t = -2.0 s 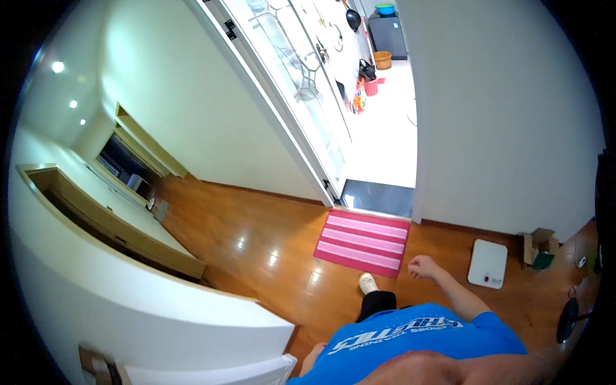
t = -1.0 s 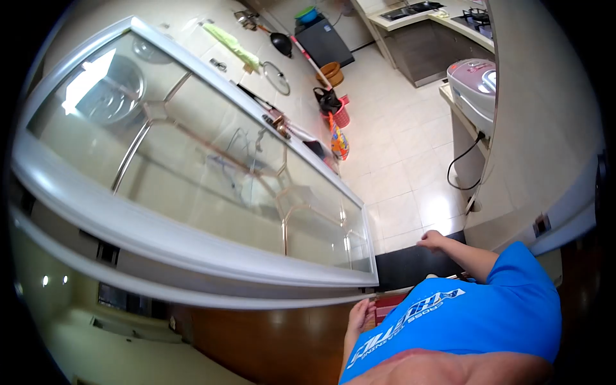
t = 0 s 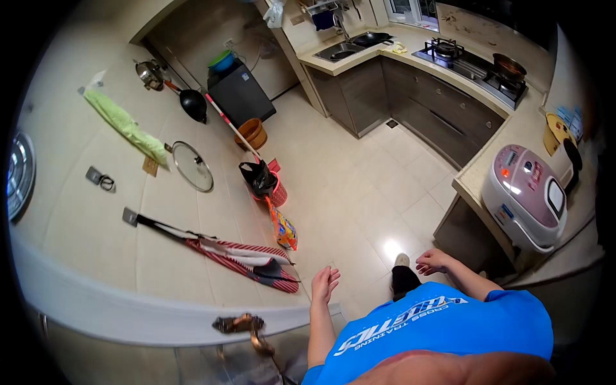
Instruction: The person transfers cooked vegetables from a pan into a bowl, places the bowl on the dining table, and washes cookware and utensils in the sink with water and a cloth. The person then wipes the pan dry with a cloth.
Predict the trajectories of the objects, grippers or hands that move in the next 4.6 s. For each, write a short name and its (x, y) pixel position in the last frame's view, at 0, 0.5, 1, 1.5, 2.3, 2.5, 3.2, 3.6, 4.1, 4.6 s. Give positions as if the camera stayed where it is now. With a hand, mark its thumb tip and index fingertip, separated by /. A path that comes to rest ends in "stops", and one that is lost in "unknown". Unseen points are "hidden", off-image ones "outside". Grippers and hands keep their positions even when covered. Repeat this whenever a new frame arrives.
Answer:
metal rice cooker inner pot: (342, 55) (342, 55) (342, 55) (342, 55) (342, 55) (342, 55) (342, 55) (344, 59) (341, 51) (346, 37)
metal spatula: hidden hidden hidden (335, 49) (335, 49) (335, 44) (349, 43) (350, 43) (348, 37) (353, 24)
gray dishcloth: hidden hidden hidden hidden (348, 57) (348, 57) (348, 57) (348, 57) (348, 57) (351, 44)
left hand: (327, 268)/(332, 269) (309, 243)/(314, 246) (301, 172)/(304, 175) (339, 91)/(341, 94) (339, 58)/(336, 57) (338, 53)/(337, 51) (344, 52)/(342, 52) (343, 66)/(345, 68) (339, 58)/(340, 60) (341, 43)/(343, 45)
right hand: (416, 261)/(417, 265) (384, 167)/(384, 171) (381, 125)/(380, 129) (398, 106)/(397, 108) (371, 55)/(371, 58) (361, 48)/(362, 51) (353, 49)/(353, 52) (356, 49)/(356, 51) (359, 42)/(359, 45) (365, 28)/(366, 31)

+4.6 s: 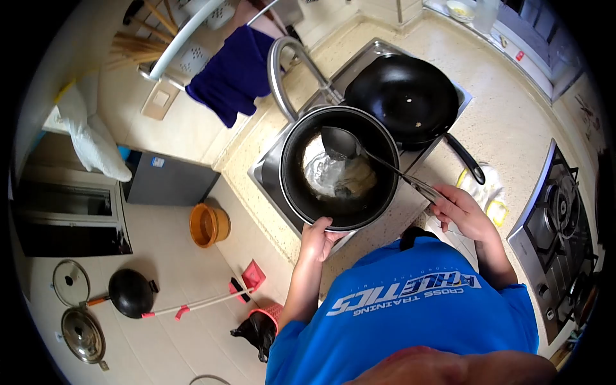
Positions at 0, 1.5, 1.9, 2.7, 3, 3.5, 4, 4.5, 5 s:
metal rice cooker inner pot: (340, 168) (376, 57) (373, 41) (354, 51) (361, 51) (407, 51) (498, 73) (512, 77) (506, 78)
metal spatula: (381, 163) (436, 97) (443, 110) (435, 104) (433, 129) (367, 171) (344, 175) (322, 179) (322, 179)
gray dishcloth: (356, 178) (383, 80) (395, 103) stops
left hand: (329, 218)/(334, 209) (365, 89)/(338, 66) (362, 77)/(336, 53) (348, 97)/(319, 78) (355, 97)/(339, 79) (398, 97)/(402, 92) (487, 92)/(490, 104) (505, 83)/(495, 94) (377, 163)/(380, 162)
right hand: (436, 200)/(433, 207) (472, 130)/(463, 128) (479, 141)/(471, 141) (463, 151)/(464, 142) (472, 173)/(465, 164) (392, 180)/(395, 190) (432, 189)/(427, 196) (472, 151)/(472, 144) (455, 147)/(459, 158)

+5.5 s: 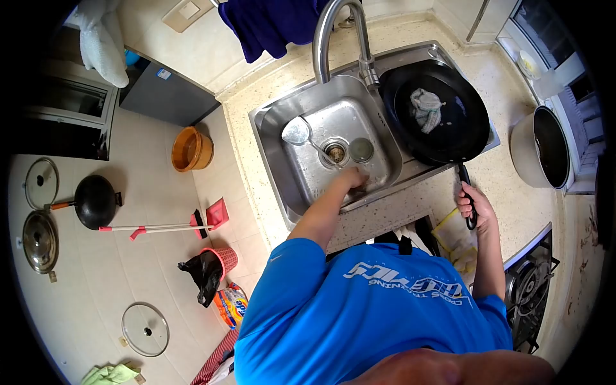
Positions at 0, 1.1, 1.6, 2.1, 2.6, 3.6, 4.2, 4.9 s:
metal spatula: (319, 149) (266, 144) (245, 117) (256, 106) stops
black wok with black handle: (434, 113) (393, 149) (318, 152) (320, 137) (324, 136) (329, 136) (324, 129) (320, 139)
gray dishcloth: (425, 110) (390, 153) (307, 142) (313, 131) (353, 148) (355, 165) (362, 127) (333, 174)
left hand: (369, 179)/(357, 175) (252, 186)/(257, 189) (221, 143)/(223, 148) (294, 134)/(296, 124) (358, 156)/(363, 149) (353, 173)/(365, 163) (359, 144)/(370, 134) (332, 181)/(332, 171)
right hand: (464, 182)/(466, 194) (436, 245)/(442, 254) (377, 219)/(389, 224) (368, 191)/(379, 196) (364, 190)/(372, 196) (360, 194)/(369, 201) (355, 197)/(361, 199) (351, 199)/(356, 204)

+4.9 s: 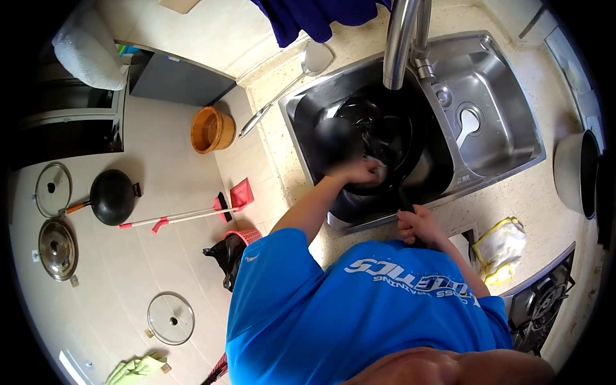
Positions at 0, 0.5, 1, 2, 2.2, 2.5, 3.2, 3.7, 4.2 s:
gray dishcloth: (375, 172) hidden hidden (384, 175) (395, 147) (394, 152) (392, 167) (390, 178) (382, 150)
left hand: (373, 180)/(372, 167) (356, 138)/(354, 132) (391, 169)/(397, 159) (383, 184)/(391, 172) (390, 159)/(395, 148) (392, 129)/(396, 117) (373, 119)/(376, 109) (381, 185)/(383, 180) (383, 157)/(384, 158)

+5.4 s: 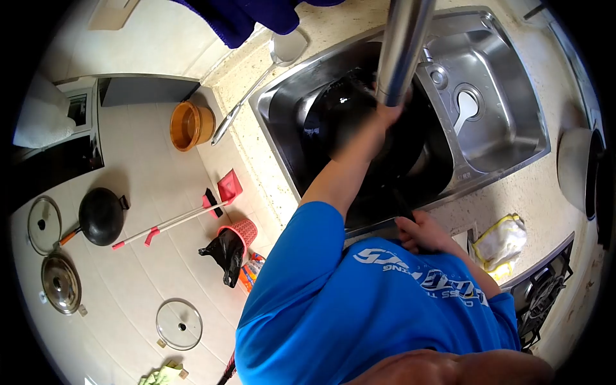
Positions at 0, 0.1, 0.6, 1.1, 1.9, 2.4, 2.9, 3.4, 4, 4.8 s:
black wok with black handle: (362, 132) (364, 132) (371, 143) (371, 143) (368, 144) (366, 140) (360, 143) (360, 151) (356, 144) (361, 142)
gray dishcloth: (413, 117) (416, 115) (381, 153) (381, 153) (342, 95) (406, 147) (312, 124) (392, 209) (404, 108) (354, 92)
left hand: (408, 92)/(393, 74) (419, 126)/(413, 106) (424, 53)/(395, 36) (422, 64)/(397, 37) (350, 99)/(355, 90) (403, 147)/(410, 130) (338, 133)/(329, 116) (389, 196)/(395, 181) (397, 73)/(386, 77) (369, 94)/(362, 71)
right hand: (398, 219)/(404, 229) (398, 218)/(405, 228) (401, 218)/(406, 229) (397, 221)/(401, 232) (395, 223)/(400, 233) (393, 227)/(398, 235) (396, 223)/(401, 234) (393, 230)/(398, 236) (387, 231)/(395, 229) (393, 230)/(398, 227)

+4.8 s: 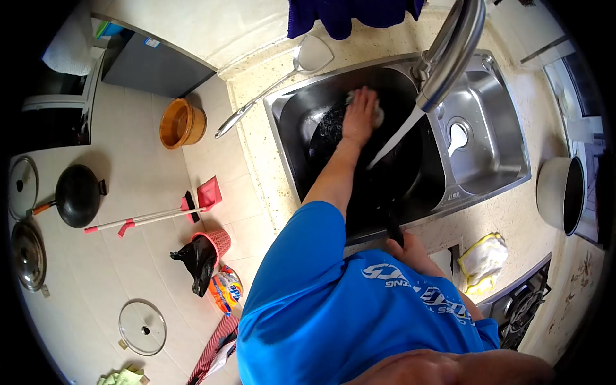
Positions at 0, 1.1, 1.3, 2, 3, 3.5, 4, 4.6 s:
black wok with black handle: (366, 156) (362, 161) (359, 160) (361, 157) (363, 152) (379, 168) (380, 169) (379, 173)
gray dishcloth: (368, 109) (410, 184) (358, 196) (320, 127) (376, 149) (379, 160) (368, 168) (362, 138)
left hand: (374, 115)/(372, 93) (406, 180)/(408, 162) (363, 193)/(363, 178) (332, 141)/(331, 138) (382, 161)/(379, 145) (380, 158)/(371, 156) (361, 174)/(359, 161) (360, 143)/(354, 131)
right hand: (390, 240)/(393, 239) (390, 238)/(391, 242) (396, 234)/(399, 242) (401, 233)/(405, 239) (394, 234)/(399, 240) (414, 227)/(423, 230) (452, 143)/(459, 141) (434, 250)/(441, 244)

